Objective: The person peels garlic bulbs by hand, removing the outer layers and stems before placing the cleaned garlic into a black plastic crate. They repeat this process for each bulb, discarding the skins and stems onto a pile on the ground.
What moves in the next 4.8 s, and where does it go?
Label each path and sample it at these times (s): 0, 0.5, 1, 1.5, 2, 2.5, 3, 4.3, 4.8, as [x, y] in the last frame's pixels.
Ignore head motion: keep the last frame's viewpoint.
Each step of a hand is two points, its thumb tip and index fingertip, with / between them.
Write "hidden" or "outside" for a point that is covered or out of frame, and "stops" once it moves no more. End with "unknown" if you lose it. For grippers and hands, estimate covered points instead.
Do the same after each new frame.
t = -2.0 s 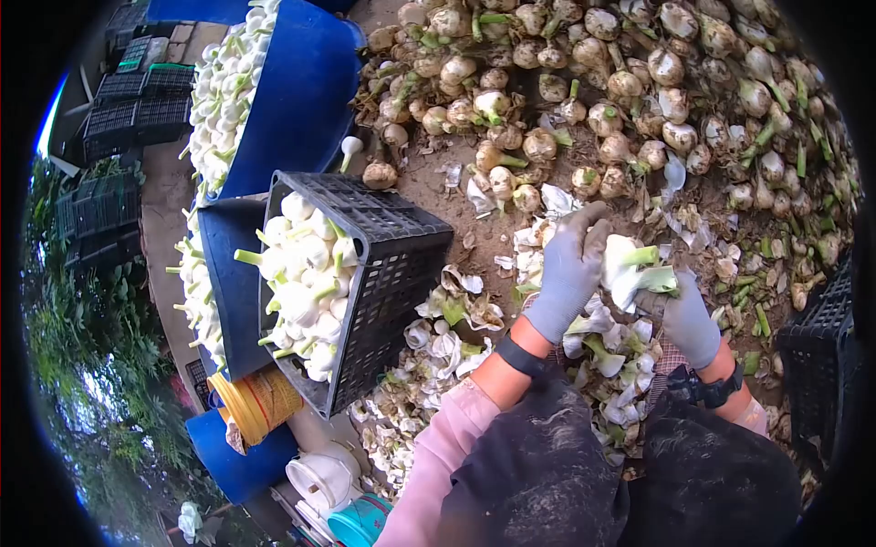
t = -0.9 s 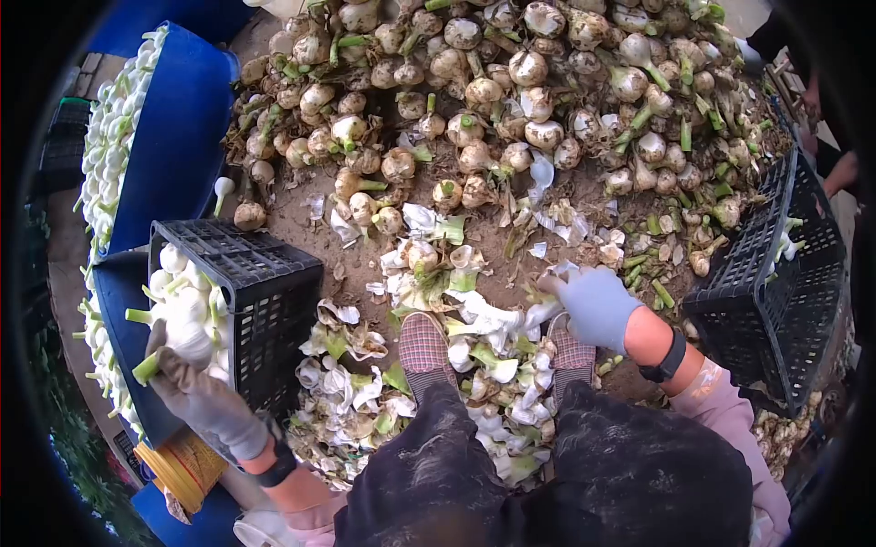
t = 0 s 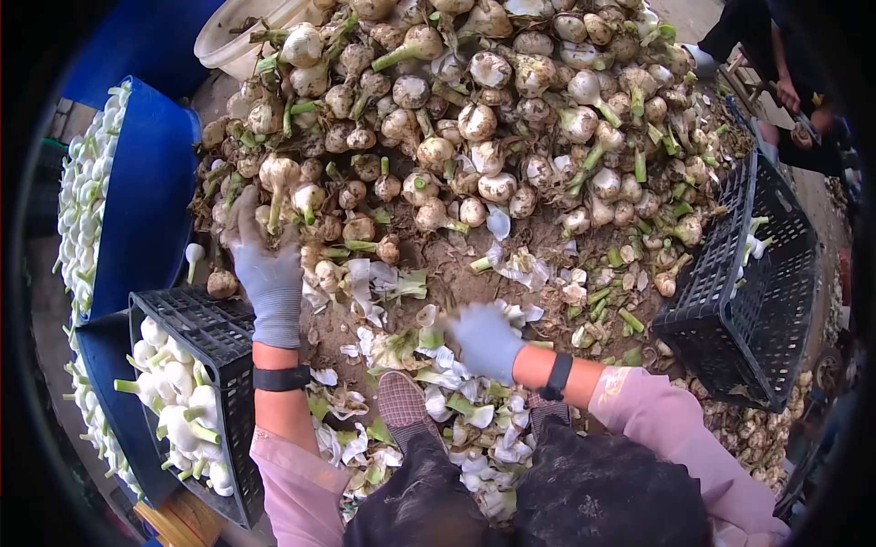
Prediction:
garlic bulb with green stem: [497, 187] [490, 193] [445, 237] [454, 226] [452, 326] [449, 330] [443, 329] [771, 320] [771, 320]
garlic bulb with green stem: hidden hidden [518, 199] [518, 199] [518, 199] [518, 199] [518, 199] [518, 199] [477, 276]
left hand: [284, 223]/[257, 190] [477, 329]/[472, 295] [442, 277]/[420, 254] [421, 301]/[395, 275] [460, 349]/[441, 302] [459, 354]/[442, 304] [463, 348]/[438, 298] [537, 333]/[529, 325] [467, 289]/[459, 274]
right hand: [466, 342]/[445, 325] [508, 205]/[507, 159] [472, 253]/[453, 227] [459, 232]/[458, 215] [459, 314]/[470, 310] [464, 315]/[463, 327] [464, 328]/[455, 316] [521, 317]/[514, 272] [499, 292]/[473, 247]

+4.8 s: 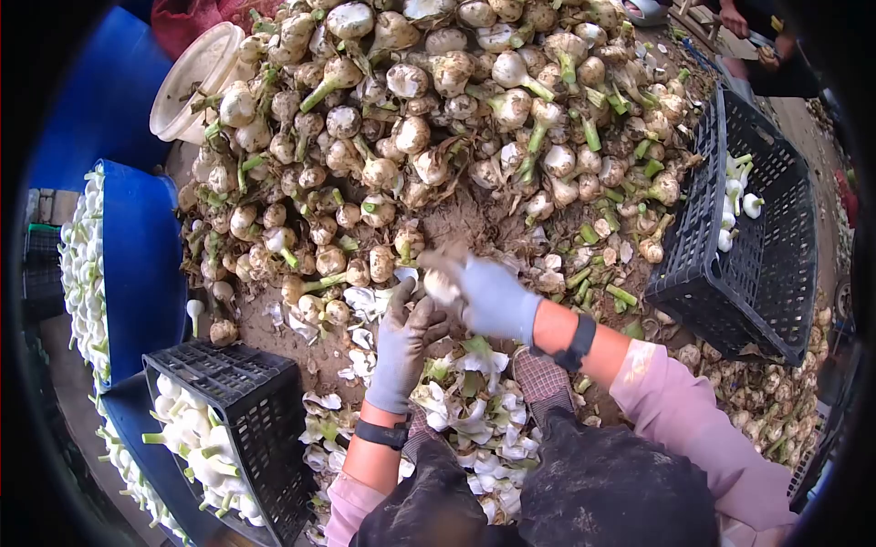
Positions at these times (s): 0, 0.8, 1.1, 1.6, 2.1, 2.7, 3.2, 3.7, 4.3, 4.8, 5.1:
garlic bulb with green stem: [441, 284] [409, 328] [416, 329] [408, 331] [410, 334] [379, 339] [372, 342] [310, 327] [243, 307] stops
garlic bulb with green stem: [431, 167] [431, 167] [431, 167] [431, 167] [431, 167] [431, 167] [431, 167] [431, 167] [431, 187] [426, 326] [410, 327]
left hand: [427, 300]/[423, 286] [372, 318]/[395, 289] [446, 350]/[402, 301] [366, 333]/[399, 296] [433, 346]/[402, 311] [333, 331]/[363, 314] [330, 341]/[356, 325] [419, 399]/[405, 363] [391, 258]/[382, 246] [438, 347]/[402, 302] [427, 350]/[390, 308]
right hand: [464, 297]/[426, 259] [448, 319]/[449, 310] [431, 304]/[435, 326] [446, 323]/[450, 301] [430, 346]/[423, 337] [464, 391]/[444, 341] [469, 460]/[439, 466] [374, 384]/[340, 329] [444, 199]/[425, 163] [423, 309]/[435, 322] [429, 318]/[421, 325]

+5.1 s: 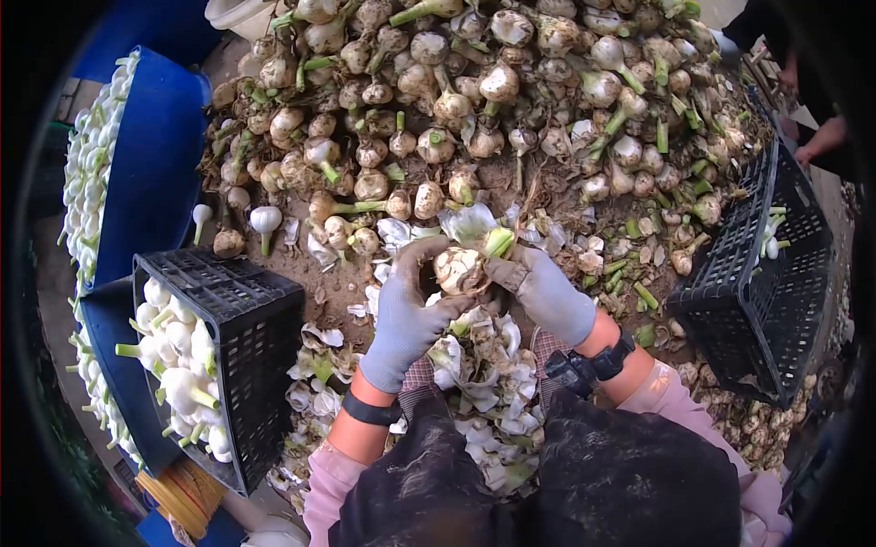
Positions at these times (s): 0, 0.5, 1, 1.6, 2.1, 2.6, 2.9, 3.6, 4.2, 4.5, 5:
garlic bulb with green stem: [266, 219] [266, 219] [266, 219] [266, 219] [294, 227] hidden hidden hidden hidden hidden hidden
garlic bulb with green stem: [458, 269] [452, 275] [440, 287] [372, 272] [269, 214] hidden hidden hidden hidden hidden hidden
garlic bulb with green stem: [498, 82] [498, 82] [498, 82] [498, 82] [498, 82] [507, 82] [511, 79] [443, 283] [451, 280] [450, 273] [442, 270]
left hand: [475, 297]/[445, 243] [415, 262]/[447, 246] [466, 290]/[445, 261] [342, 255]/[359, 241] [278, 205]/[260, 201] [145, 405]/[122, 390] [150, 434]/[130, 428] [457, 303]/[400, 225] [479, 305]/[448, 253] [467, 303]/[445, 241] [411, 262]/[446, 237]
right hand: [486, 263]/[473, 269] [484, 272]/[477, 253] [473, 295]/[461, 281] [503, 313]/[477, 295] [493, 277]/[475, 243] [527, 138]/[499, 92] [522, 119]/[496, 95] [474, 280]/[448, 282] [469, 258]/[473, 282] [479, 260]/[472, 273] [493, 289]/[487, 260]

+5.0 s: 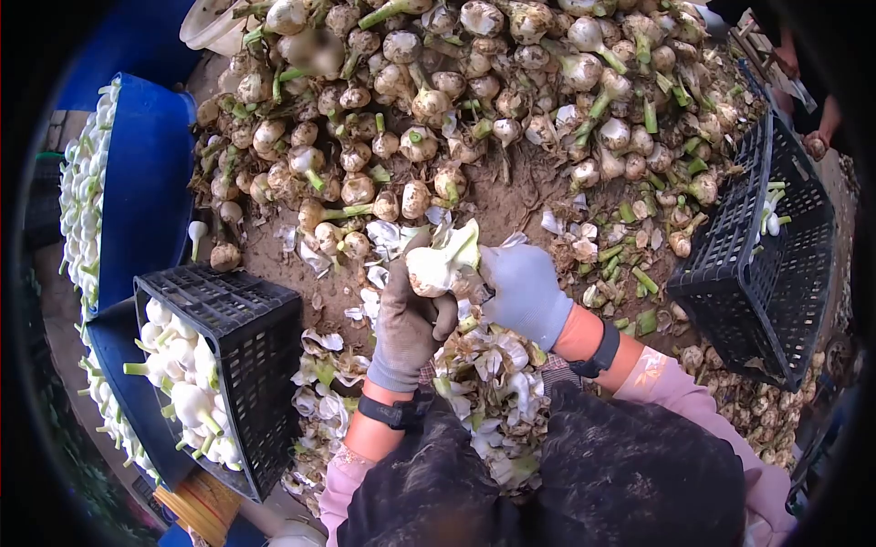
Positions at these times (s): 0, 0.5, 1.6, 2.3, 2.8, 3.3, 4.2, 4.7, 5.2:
garlic bulb with green stem: [528, 22] [528, 22] outside [454, 285] [446, 272] [450, 295] hidden hidden hidden
small garlic bulb: hidden hidden hidden hidden hidden hidden hidden [490, 273] [436, 282]
left hand: [394, 265]/[431, 237] [452, 272]/[436, 246] [214, 346]/[172, 311] [467, 303]/[454, 247] [466, 289]/[453, 247] [438, 272]/[451, 268] [265, 353]/[221, 320] [483, 315]/[452, 258] [412, 287]/[430, 250]
right hand: [481, 286]/[473, 257] [464, 310]/[454, 286] [530, 47]/outside [468, 263]/[474, 263] [476, 277]/[466, 268] [506, 279]/[506, 257] [633, 256]/[622, 242] [471, 272]/[476, 283] [478, 287]/[481, 275]

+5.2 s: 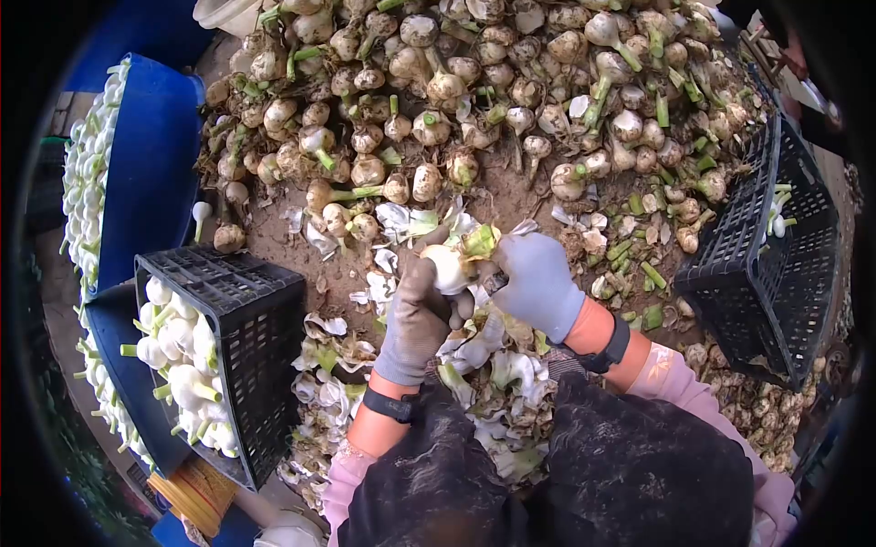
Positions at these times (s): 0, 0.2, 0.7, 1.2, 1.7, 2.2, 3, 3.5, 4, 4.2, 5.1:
small garlic bulb: [445, 267] [441, 263] [447, 281] [385, 268] [406, 262] [812, 245] [812, 245] hidden hidden hidden hidden
garlic bulb with green stem: hidden hidden hidden hidden hidden [552, 118] [454, 267] [448, 261] [420, 266] [420, 279] [823, 274]
left hand: [426, 264]/[443, 230] [430, 259]/[438, 224] [469, 285]/[457, 256] [345, 261]/[370, 245] [369, 250]/[391, 241] [395, 205]/[399, 185] [476, 291]/[445, 232] [470, 268]/[448, 219] [447, 264]/[442, 249] [374, 251]/[411, 235] [483, 182]/[481, 160]
right hand: [490, 269]/[493, 258] [482, 264]/[481, 235] [493, 306]/[476, 286] [545, 343]/[540, 321] [480, 408]/[475, 407] [548, 151]/[528, 106] [483, 254]/[471, 255] [481, 262]/[467, 246] [488, 291]/[477, 271] [509, 302]/[503, 286] [587, 227]/[586, 203]

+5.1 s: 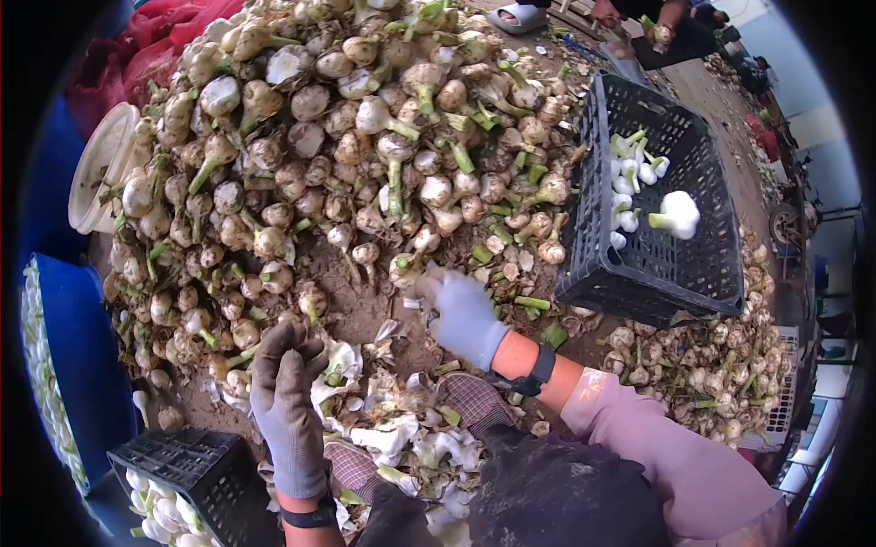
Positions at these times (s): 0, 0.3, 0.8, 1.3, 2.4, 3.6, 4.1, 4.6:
garlic bulb with green stem: hidden [496, 186] [459, 265] [429, 347] [409, 365] [414, 345] [514, 327] [284, 466]
small peeled garlic bulb: hidden hidden hidden hidden hidden [654, 200] [697, 285] hidden
left hand: [286, 353]/[288, 324] [360, 342]/[354, 328] [417, 322]/[406, 307] [442, 367]/[421, 324] [403, 347]/[407, 348] [390, 329]/[398, 311] [494, 384]/[454, 281] [288, 459]/[287, 441]
right hand: [429, 310]/[418, 290] [485, 222]/[491, 194] [477, 278]/[462, 245] [436, 328]/[432, 340] [431, 359]/[426, 343] [658, 215]/[647, 194] [549, 376]/[535, 282] [276, 449]/[259, 430]

